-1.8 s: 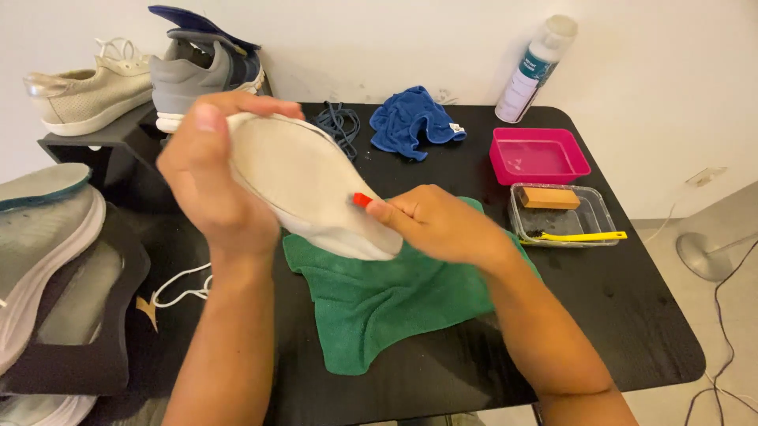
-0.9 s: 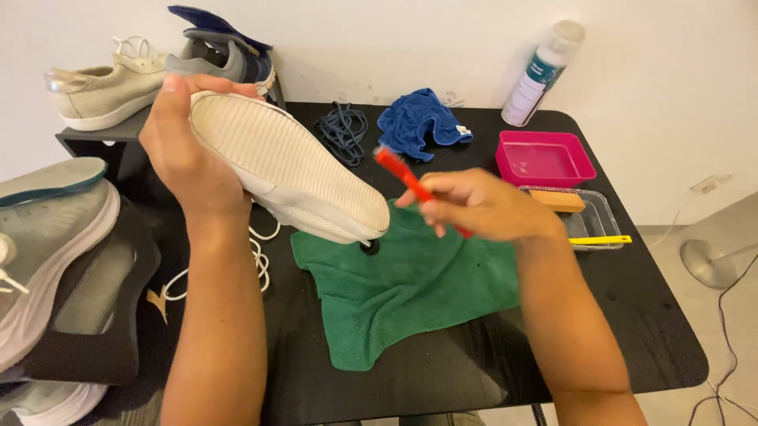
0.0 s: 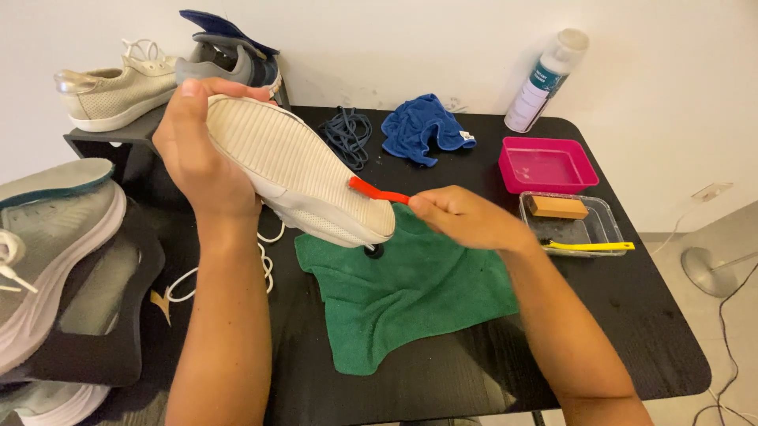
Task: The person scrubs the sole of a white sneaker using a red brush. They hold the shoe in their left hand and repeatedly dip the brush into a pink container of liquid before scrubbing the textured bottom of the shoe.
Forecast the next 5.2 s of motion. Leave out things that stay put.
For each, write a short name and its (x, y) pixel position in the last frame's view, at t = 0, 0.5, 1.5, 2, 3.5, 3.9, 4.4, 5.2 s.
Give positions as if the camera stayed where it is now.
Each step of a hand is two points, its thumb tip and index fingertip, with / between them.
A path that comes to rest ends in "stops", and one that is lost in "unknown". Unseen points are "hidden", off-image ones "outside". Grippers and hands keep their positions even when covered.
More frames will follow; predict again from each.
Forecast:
white sneaker with ribbed sole: (301, 170) (313, 174) (333, 183) (336, 182) (331, 189) (311, 187) (310, 188) (305, 162)
red brush: (396, 198) (379, 193) (378, 170) (389, 171) (396, 203) (389, 220) (384, 227) (347, 188)
left hand: (190, 87)/(247, 97) (209, 93)/(276, 97) (247, 106)/(302, 105) (253, 107)/(305, 108) (202, 104)/(312, 115) (157, 116)/(293, 109) (147, 134)/(302, 111) (138, 104)/(296, 90)
right hand: (411, 200)/(440, 220) (400, 197)/(431, 229) (396, 197)/(395, 194) (401, 187)/(406, 196) (405, 220)/(409, 226) (397, 235)/(407, 254) (393, 248)/(395, 252) (365, 210)/(378, 232)

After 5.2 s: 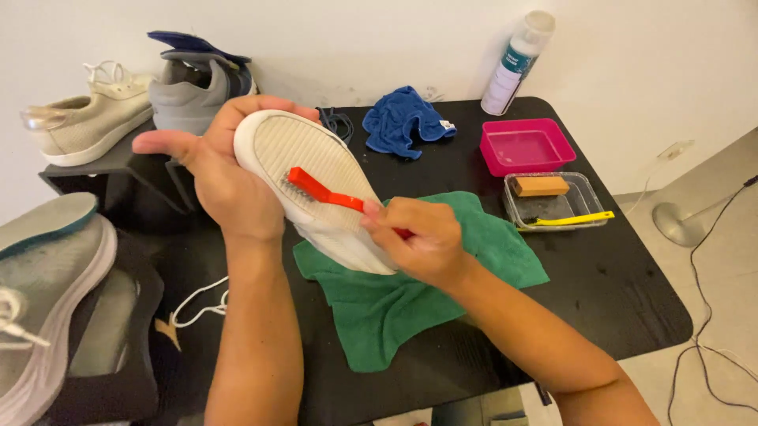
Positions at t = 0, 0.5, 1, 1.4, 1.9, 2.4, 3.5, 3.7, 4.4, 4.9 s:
white sneaker with ribbed sole: (313, 189) (300, 180) (299, 182) (288, 180) (292, 180) (284, 178) (292, 181) (287, 178) (289, 180) (291, 185)
red brush: (348, 202) (355, 202) (363, 208) (392, 235) (370, 223) (358, 217) (354, 197) (398, 230) (406, 237) (402, 238)
left hand: (148, 158)/(294, 118) (187, 98)/(269, 105) (190, 102)/(265, 111) (181, 104)/(249, 111) (193, 100)/(257, 109) (202, 117)/(248, 112) (205, 110)/(260, 115) (197, 112)/(255, 113) (203, 113)/(254, 107) (204, 117)/(257, 115)
right hand: (368, 221)/(383, 241) (370, 214)/(378, 228) (376, 220)/(387, 239) (399, 247)/(413, 264) (385, 237)/(388, 248) (375, 231)/(383, 245) (370, 215)/(374, 228) (406, 246)/(405, 246) (412, 245)/(423, 264) (408, 252)/(407, 260)

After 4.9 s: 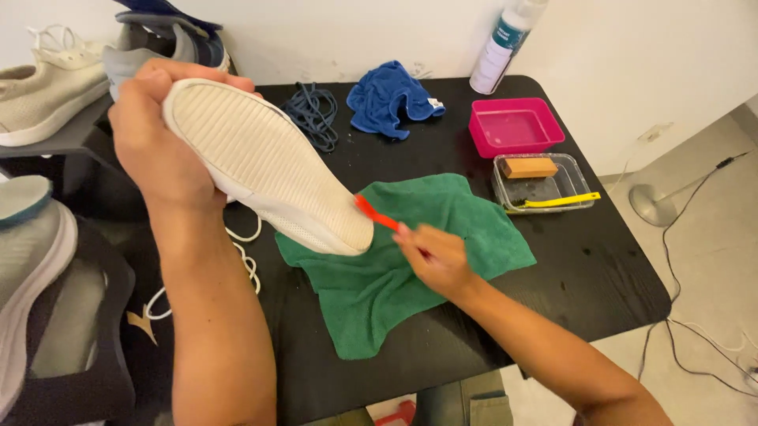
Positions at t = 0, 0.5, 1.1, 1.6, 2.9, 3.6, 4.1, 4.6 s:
white sneaker with ribbed sole: (268, 167) (265, 169) (270, 167) (272, 172) (279, 169) (300, 182) (303, 178) (295, 174)
red brush: (390, 224) (374, 219) (363, 221) (333, 199) (330, 200) (355, 217) (331, 191) (356, 197)
left hand: (160, 87)/(224, 86) (156, 81)/(220, 84) (163, 82)/(227, 83) (173, 87)/(239, 92) (49, 143)/(251, 95) (77, 177)/(281, 99) (100, 196)/(288, 100) (94, 102)/(269, 95)
right hand: (396, 238)/(395, 246) (385, 232)/(389, 245) (378, 238)/(381, 251) (352, 218)/(355, 235) (352, 218)/(376, 247) (373, 238)/(372, 245) (355, 221)/(355, 230) (373, 216)/(380, 232)

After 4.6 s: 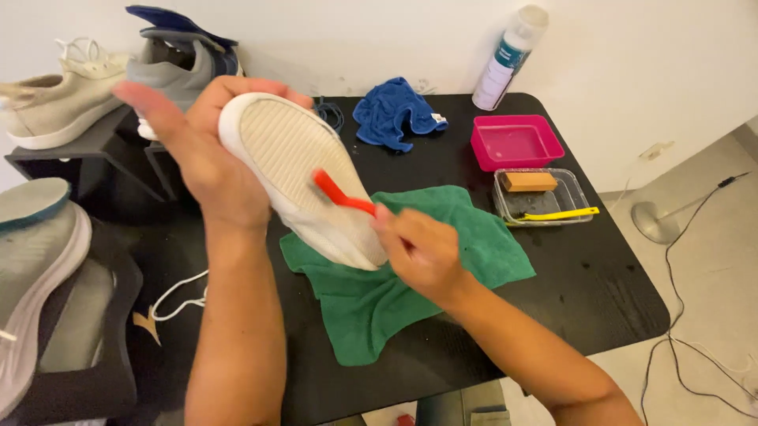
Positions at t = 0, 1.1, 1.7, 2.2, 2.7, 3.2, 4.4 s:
white sneaker with ribbed sole: (302, 180) (315, 185) (296, 194) (284, 202) (303, 196) (297, 194) (253, 176)
red brush: (359, 205) (377, 226) (380, 230) (363, 214) (351, 183) (324, 175) (365, 256)
left hand: (129, 113)/(280, 109) (144, 112)/(287, 107) (137, 108)/(269, 126) (129, 92)/(264, 125) (134, 107)/(277, 123) (124, 115)/(265, 119) (152, 97)/(213, 92)
right hand: (375, 223)/(381, 238) (389, 241)/(395, 261) (393, 243)/(393, 253) (377, 225)/(379, 237) (367, 213)/(372, 220) (348, 210)/(351, 213) (376, 269)/(372, 271)

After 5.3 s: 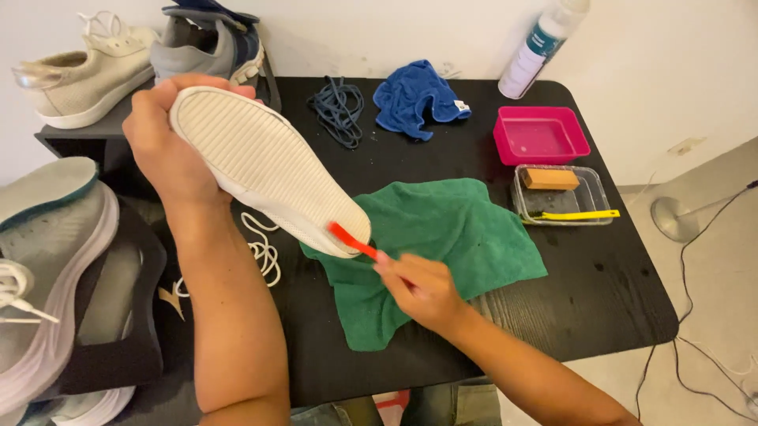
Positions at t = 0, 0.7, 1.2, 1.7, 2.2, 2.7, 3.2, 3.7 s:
white sneaker with ribbed sole: (271, 169) (267, 168) (281, 167) (280, 169) (295, 175) (299, 174) (296, 183) (303, 182)
red brush: (367, 251) (374, 261) (357, 231) (342, 221) (351, 216) (363, 213) (367, 228) (364, 227)
left hand: (170, 95)/(228, 92) (166, 99)/(218, 89) (184, 102)/(241, 90) (182, 99)/(239, 89) (197, 100)/(257, 95) (179, 89)/(268, 92) (134, 96)/(264, 101) (144, 93)/(278, 99)
right hand: (381, 268)/(384, 278) (388, 275)/(386, 276) (375, 245)/(374, 249) (365, 230)/(357, 229) (369, 223)/(377, 242) (382, 227)/(379, 232) (386, 238)/(377, 233) (379, 238)/(386, 252)

